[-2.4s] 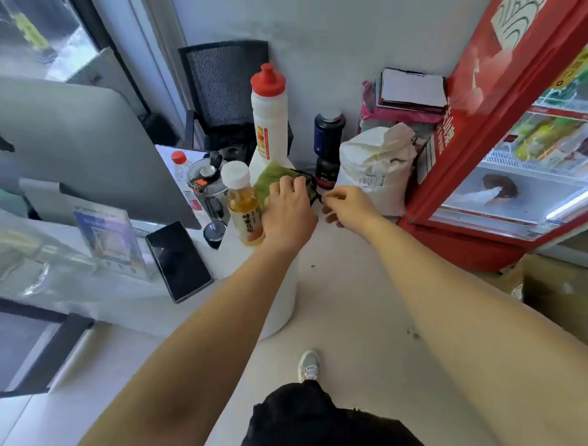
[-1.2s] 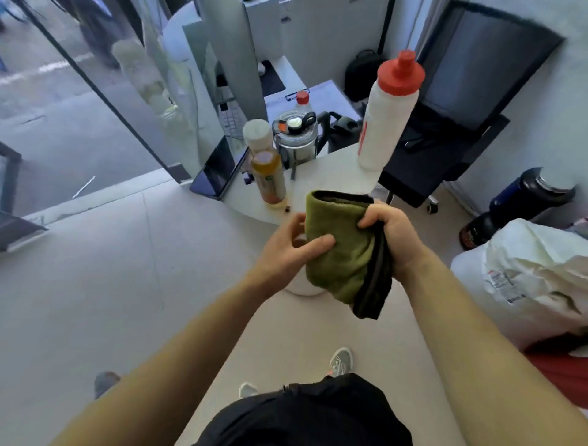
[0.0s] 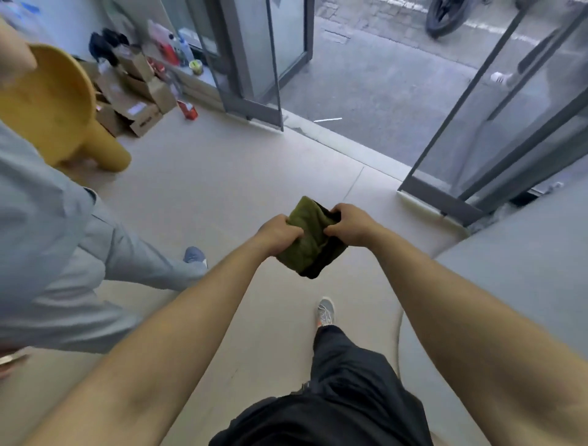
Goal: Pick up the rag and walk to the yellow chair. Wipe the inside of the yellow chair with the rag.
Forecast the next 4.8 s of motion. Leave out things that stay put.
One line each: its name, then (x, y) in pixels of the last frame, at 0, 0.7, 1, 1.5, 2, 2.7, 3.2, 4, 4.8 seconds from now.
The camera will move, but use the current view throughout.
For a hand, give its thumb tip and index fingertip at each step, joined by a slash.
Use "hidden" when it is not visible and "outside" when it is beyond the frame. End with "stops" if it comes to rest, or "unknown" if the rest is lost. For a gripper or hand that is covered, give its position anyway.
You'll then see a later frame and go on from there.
green rag with black trim: (311, 237) (208, 114) (154, 71) (87, 36) (27, 23) outside outside outside (71, 108)
left hand: (298, 232)/(298, 231) (196, 114)/(194, 113) (142, 71)/(141, 72) (78, 36)/(77, 40) (5, 18)/(4, 31) outside outside outside (67, 114)/(71, 123)
right hand: (327, 229)/(329, 218) (216, 100)/(216, 98) (159, 55)/(160, 55) (91, 23)/(91, 25) (25, 9)/(33, 16) outside outside outside (74, 106)/(68, 104)

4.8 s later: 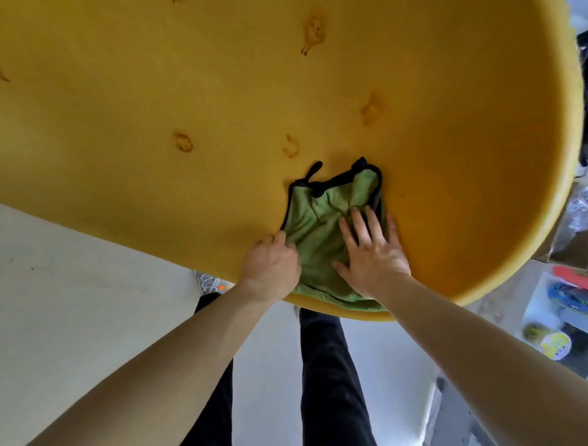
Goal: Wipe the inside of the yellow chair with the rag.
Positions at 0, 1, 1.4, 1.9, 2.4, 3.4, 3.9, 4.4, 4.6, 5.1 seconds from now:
green rag with black trim: (331, 237) (322, 166) (296, 176) (297, 150) (287, 142) (279, 168) (283, 165) (201, 223) (188, 193) (205, 146)
left hand: (302, 257)/(288, 249) (314, 183)/(292, 149) (292, 206)/(276, 175) (292, 176)/(282, 154) (270, 159)/(279, 150) (257, 212)/(269, 195) (246, 203)/(252, 194) (200, 200)/(208, 201) (174, 185)/(188, 167) (184, 165)/(184, 136)
right hand: (333, 260)/(344, 212) (329, 179)/(344, 138) (298, 211)/(311, 178) (294, 185)/(304, 151) (294, 168)/(297, 114) (282, 200)/(274, 171) (287, 193)/(276, 161) (187, 238)/(214, 204) (189, 213)/(194, 200) (200, 184)/(203, 152)

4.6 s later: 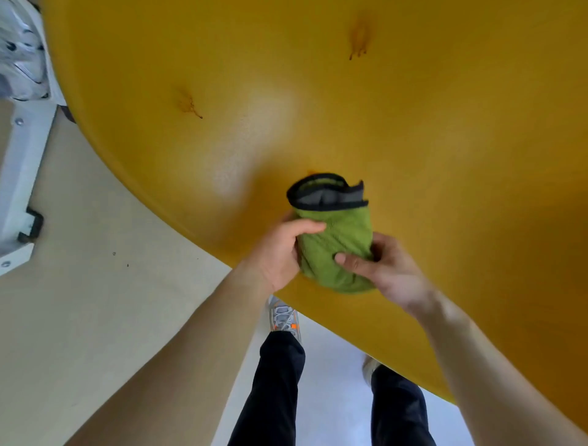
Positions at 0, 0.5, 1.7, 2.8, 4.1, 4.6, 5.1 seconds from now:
green rag with black trim: (333, 235) (335, 185) (324, 191) (320, 266) outside (450, 331) outside
left hand: (326, 225)/(333, 207) (310, 200)/(316, 172) (293, 209)/(309, 187) (282, 282)/(300, 263) outside (418, 333)/(429, 328) outside
right hand: (334, 257)/(334, 242) (323, 221)/(330, 190) (321, 227)/(323, 194) (318, 301)/(313, 273) outside (459, 391)/(448, 357) (473, 3)/outside

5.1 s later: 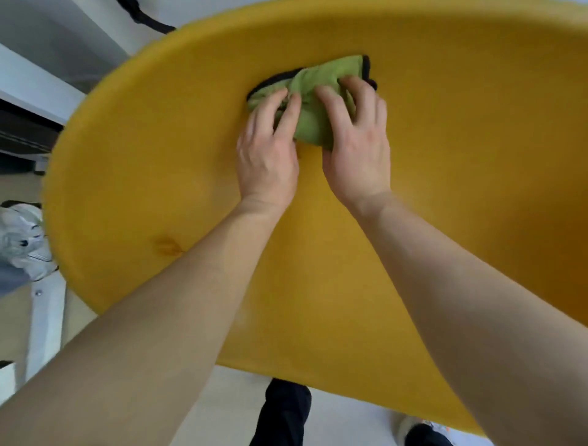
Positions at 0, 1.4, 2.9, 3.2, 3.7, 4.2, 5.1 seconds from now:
green rag with black trim: (312, 99) (260, 280) (179, 293) (295, 304) (98, 197) (163, 235) (150, 130)
left hand: (278, 138)/(291, 97) (239, 263)/(249, 254) (182, 329)/(180, 306) (275, 324)/(284, 318) (52, 236)/(66, 212) (139, 262)/(147, 268) (146, 180)/(135, 137)
right hand: (344, 130)/(330, 92) (258, 284)/(277, 261) (178, 312)/(191, 297) (301, 318)/(314, 301) (96, 210)/(106, 180) (160, 256)/(166, 248) (152, 153)/(155, 107)

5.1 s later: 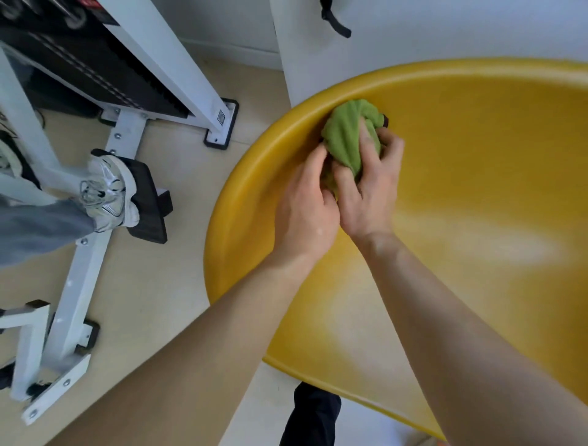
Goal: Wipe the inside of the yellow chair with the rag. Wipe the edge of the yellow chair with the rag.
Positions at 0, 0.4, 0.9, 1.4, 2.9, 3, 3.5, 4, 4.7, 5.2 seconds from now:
green rag with black trim: (349, 138) (342, 284) (357, 284) (369, 134) (413, 286) (453, 213) (424, 271) (553, 134) (346, 336) (202, 280)
left hand: (325, 185)/(327, 140) (339, 273)/(324, 274) (317, 233)/(327, 236) (312, 151)/(343, 113) (401, 272)/(407, 262) (431, 222)/(437, 207) (419, 273)/(428, 268) (502, 139)/(531, 113) (343, 324)/(341, 313) (168, 219)/(152, 203)
right hand: (344, 161)/(359, 116) (336, 314)/(332, 278) (379, 305)/(384, 296) (419, 138)/(420, 105) (442, 283)/(427, 264) (482, 221)/(483, 201) (439, 300)/(451, 287) (568, 158)/outside (369, 315)/(347, 312) (231, 244)/(239, 215)

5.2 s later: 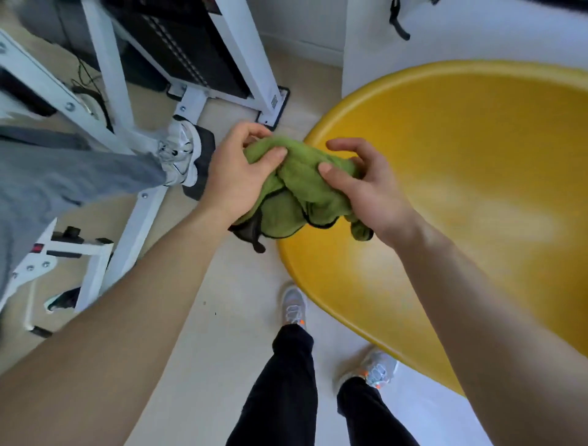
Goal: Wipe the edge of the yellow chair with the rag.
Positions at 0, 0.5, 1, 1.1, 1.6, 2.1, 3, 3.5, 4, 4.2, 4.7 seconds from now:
green rag with black trim: (296, 189) (313, 132) (293, 198) (281, 205) (285, 173) (329, 116) (423, 92) (544, 104) outside outside outside
left hand: (282, 145)/(270, 135) (299, 198)/(291, 189) (289, 247)/(270, 252) (290, 246)/(273, 252) (287, 248)/(276, 250) (303, 170)/(297, 153) (361, 102)/(356, 87) (444, 74)/(450, 51) (486, 78)/(496, 40) (504, 96)/(531, 43) outside
right hand: (323, 162)/(327, 147) (309, 119)/(318, 98) (266, 214)/(275, 216) (270, 187)/(277, 189) (264, 170)/(277, 164) (314, 100)/(329, 91) (385, 53)/(390, 62) outside outside outside outside

